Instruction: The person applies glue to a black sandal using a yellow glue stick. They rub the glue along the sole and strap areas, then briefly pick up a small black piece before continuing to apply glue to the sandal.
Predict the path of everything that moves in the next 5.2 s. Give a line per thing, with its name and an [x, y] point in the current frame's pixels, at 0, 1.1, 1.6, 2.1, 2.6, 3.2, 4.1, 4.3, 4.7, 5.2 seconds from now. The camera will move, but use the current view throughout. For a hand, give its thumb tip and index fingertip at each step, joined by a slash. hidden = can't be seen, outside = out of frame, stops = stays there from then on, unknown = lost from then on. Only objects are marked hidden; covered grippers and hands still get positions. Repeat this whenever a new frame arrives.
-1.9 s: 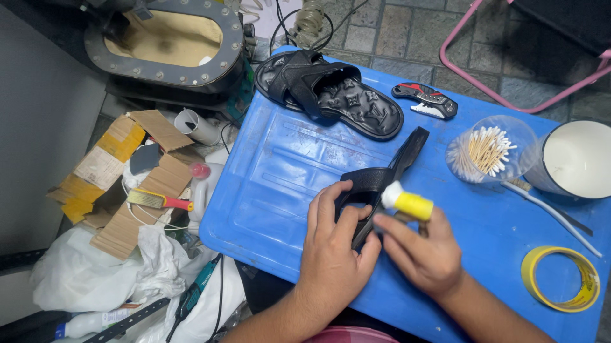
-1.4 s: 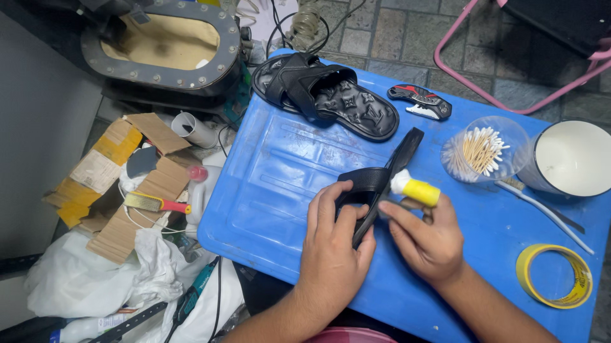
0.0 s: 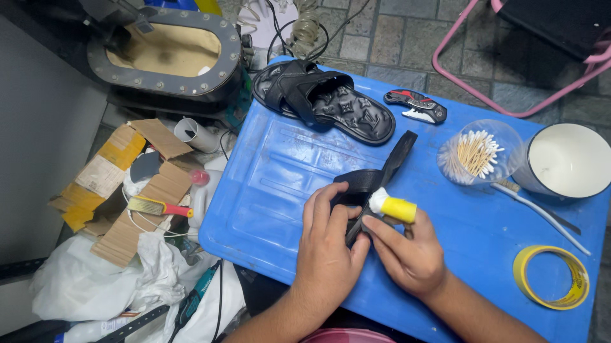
black cross-strap sandal: [374, 188] [375, 185] [376, 187] [378, 189] [377, 189] [375, 187] [371, 198] [372, 200] [371, 197] [354, 193]
small folded black sandpaper piece: [370, 217] [366, 221] [381, 201] [381, 204] [384, 211] [382, 202] [422, 195] [426, 188] [425, 186] [418, 202]
left hand: [363, 230]/[355, 209] [368, 233]/[361, 212] [368, 236]/[360, 214] [367, 235]/[358, 215] [369, 234]/[358, 212] [366, 230]/[356, 211] [346, 233]/[367, 196] [355, 233]/[388, 200] [347, 234]/[352, 222] [333, 212]/[330, 189]
right hand: [379, 224]/[375, 208] [376, 224]/[373, 205] [378, 223]/[374, 209] [384, 219]/[379, 205] [384, 212]/[382, 199] [386, 209]/[384, 194] [428, 207]/[432, 195] [434, 199]/[435, 189] [428, 191]/[440, 183] [426, 197]/[434, 195]

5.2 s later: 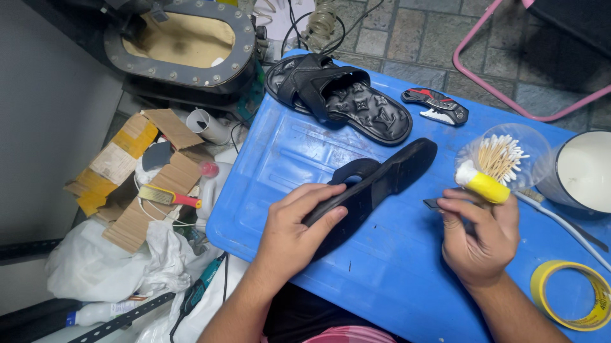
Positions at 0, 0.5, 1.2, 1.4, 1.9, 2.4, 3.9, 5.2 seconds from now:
black cross-strap sandal: [365, 193] [380, 188] [413, 187] [416, 190] [417, 206] [424, 208] [432, 213] [416, 209]
small folded black sandpaper piece: [432, 204] [428, 202] [441, 231] [445, 215] [439, 233] [439, 249] [436, 283] [434, 243]
left hand: [342, 212]/[339, 188] [370, 234]/[363, 204] [413, 230]/[415, 209] [431, 282]/[419, 215] [424, 299]/[425, 235] [429, 303]/[432, 237] [434, 301]/[426, 248] [417, 300]/[405, 252]
right hand: [441, 200]/[449, 198] [433, 205]/[442, 201] [451, 241]/[458, 229] [454, 223]/[458, 211] [451, 243]/[452, 232] [450, 256]/[453, 245] [443, 282]/[450, 275] [430, 264]/[431, 248]

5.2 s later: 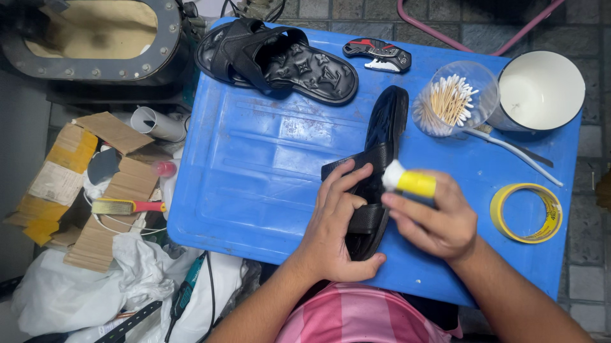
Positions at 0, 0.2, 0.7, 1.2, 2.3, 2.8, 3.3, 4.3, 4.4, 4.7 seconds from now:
small folded black sandpaper piece: [390, 196] [377, 224] [376, 222] [417, 214] hidden hidden hidden [567, 74] [559, 72] [519, 54]
larger dark sandpaper piece: hidden hidden hidden hidden hidden hidden hidden [450, 118] [463, 121] [554, 160]
left hand: [381, 254]/[364, 209] [380, 253]/[363, 208] [381, 256]/[366, 211] [372, 250]/[358, 208] [140, 231]/[146, 235] [170, 241]/[165, 242] [202, 224]/[200, 228] [423, 129]/[416, 111] [441, 133]/[436, 112] [571, 173]/[563, 140]
right hand: [389, 217]/[386, 201] [385, 232]/[381, 218] [385, 229]/[382, 214] [407, 226]/[412, 216] unknown

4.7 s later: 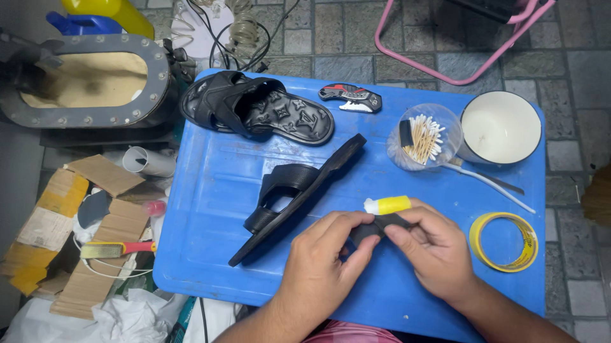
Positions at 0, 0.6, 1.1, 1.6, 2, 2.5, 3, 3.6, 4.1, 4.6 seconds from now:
larger dark sandpaper piece: [379, 227] [379, 214] [356, 214] [363, 230] [359, 225] [359, 227] [328, 236] [315, 160] [284, 201] [292, 183]
left hand: [374, 242]/[366, 218] [368, 243]/[372, 229] [362, 234]/[349, 203] [355, 229]/[341, 204] [345, 239]/[346, 228] [353, 257]/[342, 229] [319, 253]/[315, 241] [290, 170]/[292, 172] [286, 164]/[280, 172] [284, 163]/[278, 170]
right hand: [394, 237]/[391, 218] [392, 219]/[384, 211] [376, 226]/[371, 203] [372, 228]/[362, 212] [378, 228]/[366, 206] [376, 228]/[369, 209] [338, 246]/[339, 229] [316, 179]/[316, 157] [286, 215]/[277, 194] [283, 211]/[274, 191]

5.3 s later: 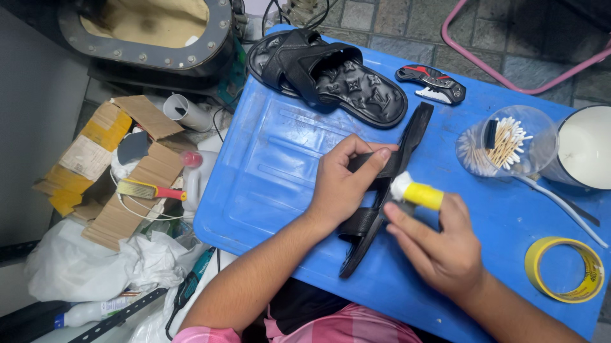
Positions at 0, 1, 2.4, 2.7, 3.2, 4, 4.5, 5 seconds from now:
larger dark sandpaper piece: [398, 209] [383, 248] [397, 213] [394, 223] [405, 224] [401, 237] [403, 219] [395, 233]
left hand: [384, 154]/[378, 163] [391, 158]/[374, 164] [385, 156]/[367, 146] stops
right hand: [394, 231]/[393, 210] [386, 241]/[383, 226] [386, 240]/[384, 226] [385, 243]/[384, 229] [402, 234]/[396, 223] [394, 242]/[387, 230] [395, 241]/[387, 229] [398, 237]/[388, 226]

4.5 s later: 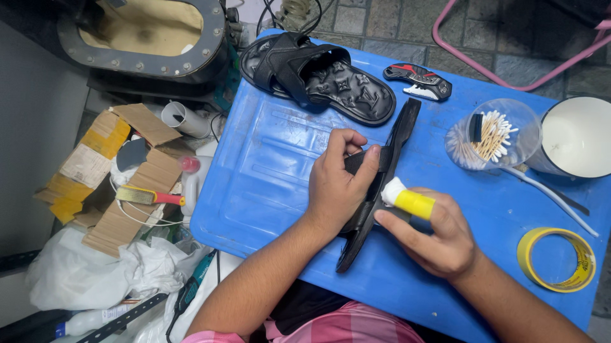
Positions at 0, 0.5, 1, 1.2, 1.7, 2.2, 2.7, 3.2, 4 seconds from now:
larger dark sandpaper piece: [393, 212] [386, 225] [388, 223] [398, 192] [380, 217] [401, 182] [393, 194] [367, 251] [386, 245]
left hand: [376, 151]/[359, 143] [377, 151]/[359, 143] [378, 150]/[361, 142] [377, 151]/[360, 143] [379, 153]/[362, 144] [378, 153]/[369, 151] [379, 153]/[371, 152] [379, 152]/[371, 149] [382, 151]/[367, 159]
right hand: [387, 234]/[378, 221] [390, 229]/[378, 218] [388, 229]/[376, 211] [386, 226]/[373, 210] [388, 227]/[375, 214] [395, 208]/[383, 194] [400, 214]/[379, 200] [370, 250]/[366, 235] [383, 263]/[378, 247]

